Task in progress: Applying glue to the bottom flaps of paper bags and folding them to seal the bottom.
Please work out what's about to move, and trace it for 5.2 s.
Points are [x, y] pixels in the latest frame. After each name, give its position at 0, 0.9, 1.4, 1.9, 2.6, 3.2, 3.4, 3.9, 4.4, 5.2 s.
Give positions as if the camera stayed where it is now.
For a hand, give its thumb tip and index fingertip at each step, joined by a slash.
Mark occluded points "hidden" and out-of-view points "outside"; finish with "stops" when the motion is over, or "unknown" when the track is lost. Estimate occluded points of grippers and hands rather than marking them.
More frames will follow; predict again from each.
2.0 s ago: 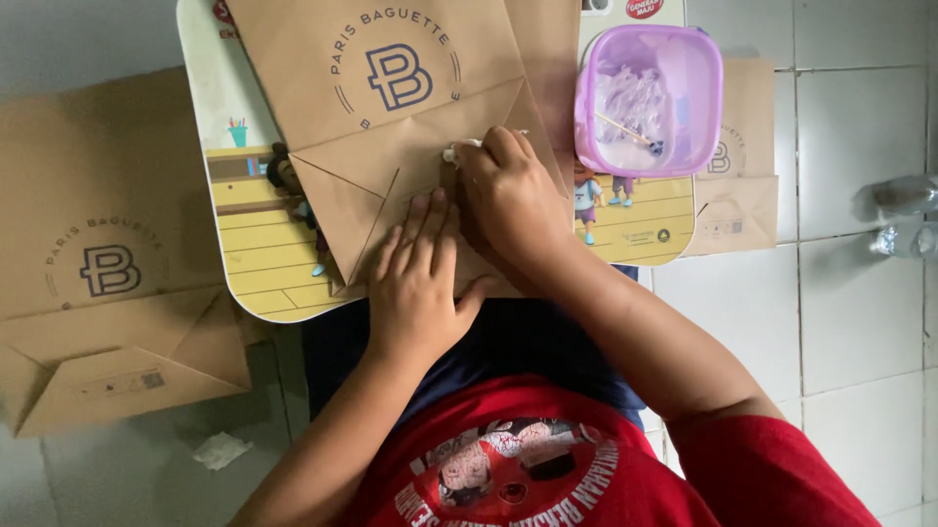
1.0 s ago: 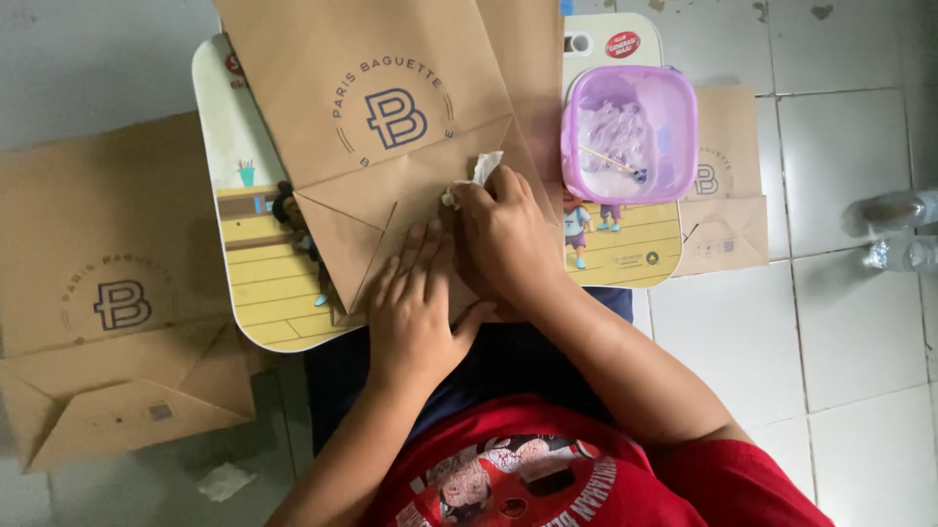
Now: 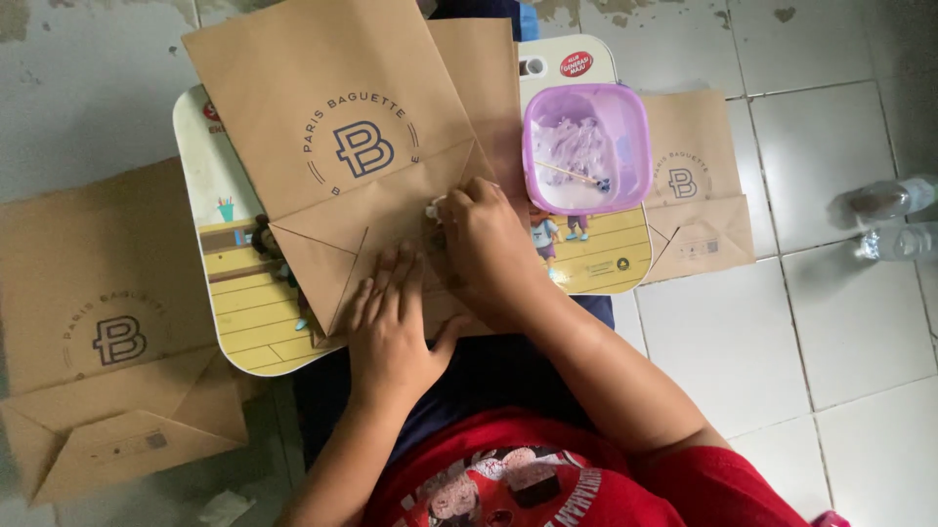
brown Paris Baguette paper bag: [356, 142] [356, 147] [358, 149] [353, 161] [356, 162] [300, 181] [313, 186] [486, 154] [822, 163] [690, 177]
crumpled white tissue: [438, 208] [458, 210] [553, 244] [568, 224] stops
left hand: [467, 323]/[422, 259] [461, 322]/[394, 251] [462, 324]/[391, 252] [364, 316]/[319, 283] [265, 249]/[247, 239] [192, 258]/[201, 245] [196, 255]/[212, 258] [328, 212]/[342, 150] [727, 242]/[739, 231] [618, 239]/[614, 218]
right hand: [431, 227]/[432, 222] [442, 231]/[435, 223] [547, 262]/[542, 256] [556, 275]/[555, 244] [489, 223]/[479, 182] [443, 188]/[453, 143] [446, 193]/[449, 128] [637, 180]/[652, 90] [903, 191]/[932, 107] [733, 198]/[744, 184]

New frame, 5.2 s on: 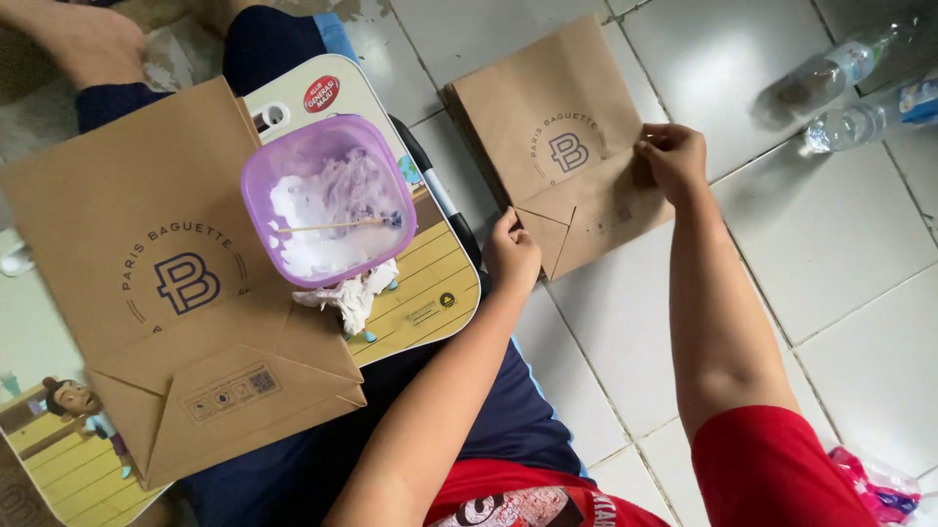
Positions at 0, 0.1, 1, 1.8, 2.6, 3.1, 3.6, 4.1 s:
brown Paris Baguette paper bag: [567, 146] [567, 141] [544, 152] stops
brown Paris Baguette paper bag: [182, 281] [182, 281] [182, 281] [182, 281] [209, 280] [208, 297] [224, 291] [221, 290]
left hand: [520, 233]/[512, 210] [517, 230]/[511, 204] [523, 248]/[503, 223] outside [173, 404]/[156, 363] [136, 351]/[135, 354] [131, 329]/[110, 335] [52, 379]/[80, 334]
right hand: [636, 146]/[644, 127] [634, 142]/[642, 123] [661, 135]/[666, 122] [242, 325]/[207, 360] [245, 447]/[240, 438] [235, 422]/[232, 407] [241, 404]/[211, 366] [235, 399]/[211, 352]

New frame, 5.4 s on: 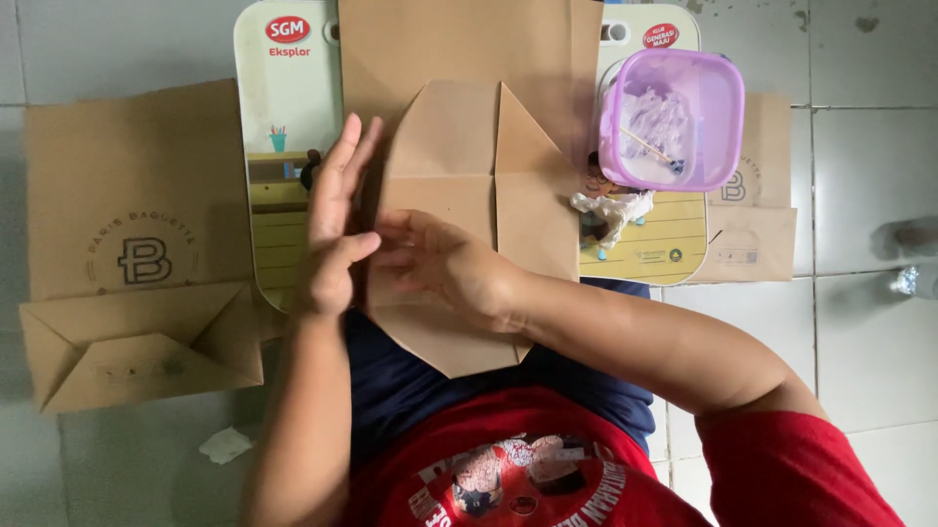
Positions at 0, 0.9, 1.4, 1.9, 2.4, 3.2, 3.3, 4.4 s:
brown Paris Baguette paper bag: [463, 173] [456, 172] [437, 178] [442, 182] [446, 180] [454, 171] [453, 170] [439, 160]
wooden glue swab stick: [651, 149] [651, 149] [651, 149] [651, 149] [651, 149] [651, 149] [651, 149] [674, 115]
left hand: [376, 246]/[354, 119] [339, 224]/[344, 134] [329, 223]/[330, 139] [361, 213]/[356, 138] [313, 208]/[330, 141] [330, 213]/[338, 154] [329, 214]/[340, 158] [323, 219]/[329, 166]
right hand: [417, 278]/[374, 221] [377, 215]/[335, 173] [477, 228]/[464, 234] [470, 319]/[514, 274] [579, 291]/[596, 269] [660, 151]/[663, 133] [646, 151]/[641, 126] [677, 116]/[686, 111]

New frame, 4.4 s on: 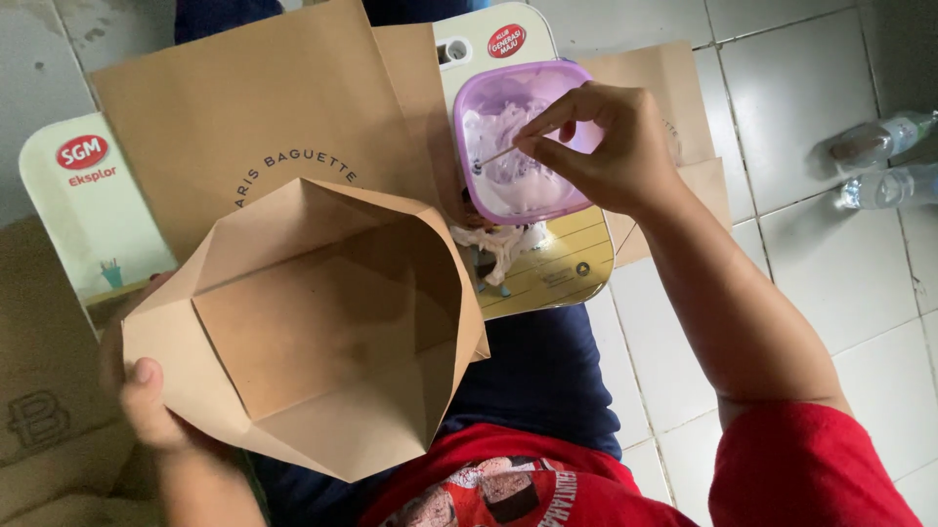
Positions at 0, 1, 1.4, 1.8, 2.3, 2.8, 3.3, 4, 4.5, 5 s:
brown Paris Baguette paper bag: [286, 249] [288, 248] [289, 246] [290, 243] [290, 240] [294, 240] [293, 252] [262, 296] [244, 310] [234, 317]
wooden glue swab stick: [503, 152] [559, 131] [534, 161] [530, 170] [552, 150] [619, 111] [567, 126] [174, 382] [146, 387] [160, 378]
left hand: [152, 368]/[162, 291] [150, 371]/[163, 293] [152, 371]/[157, 290] [156, 369]/[157, 293] [155, 366]/[162, 293] [154, 370]/[161, 293] [170, 361]/[168, 289] [130, 368]/[152, 293] [120, 374]/[148, 296] [118, 373]/[116, 290]
right hand: [519, 141]/[526, 134] [573, 105]/[589, 105] [533, 142]/[543, 132] [532, 147]/[553, 98] [578, 112]/[603, 69] [637, 89]/[646, 81] [625, 69]/[642, 66] [227, 366]/[248, 350] [205, 357]/[229, 355] [212, 354]/[228, 350]

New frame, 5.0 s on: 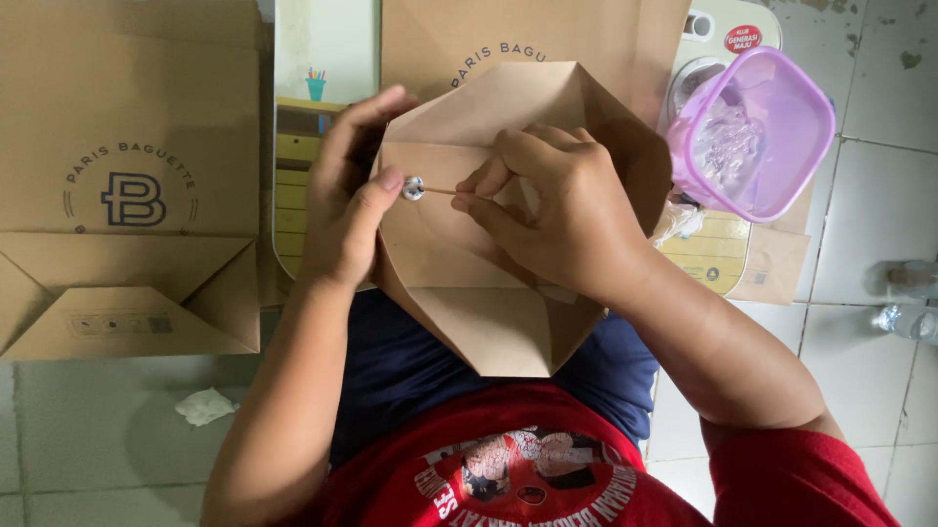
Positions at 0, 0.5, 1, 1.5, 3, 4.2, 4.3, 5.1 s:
wooden glue swab stick: [448, 192] [448, 191] [442, 220] [453, 168] [448, 219] [447, 194] [449, 193] [463, 186]
left hand: [397, 172]/[399, 96] [545, 326]/[556, 272] [523, 306]/[521, 286] [535, 311]/[527, 302] [534, 310]/[529, 299] [531, 325]/[537, 335] [535, 320]/[549, 318] [533, 317]/[531, 313]
right hand: [456, 197]/[486, 198] [450, 198]/[479, 192] [449, 217]/[481, 216] [459, 169]/[500, 178] [452, 210]/[498, 199] [450, 199]/[494, 210] [446, 243]/[459, 246] [470, 190]/[512, 207]

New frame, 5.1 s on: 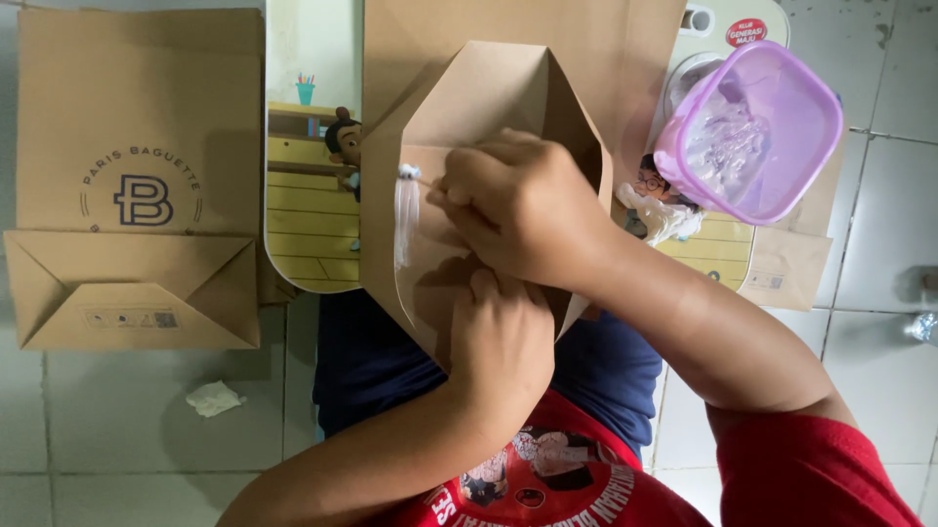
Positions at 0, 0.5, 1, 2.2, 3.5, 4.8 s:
brown Paris Baguette paper bag: [485, 164] [483, 159] [480, 159] [482, 159] [549, 124] [657, 131]
wooden glue swab stick: [428, 181] [433, 186] hidden [475, 200] [752, 136] [829, 131]
left hand: [519, 314]/[519, 310] [524, 321]/[533, 331] [527, 306]/[536, 284] [524, 293]/[501, 241] [666, 215]/[692, 122] [708, 208]/[779, 99]
right hand: [437, 186]/[478, 203] [444, 211]/[470, 225] [416, 233]/[433, 242] [527, 204]/[556, 211] [771, 128]/[815, 138] [882, 121]/[894, 151]

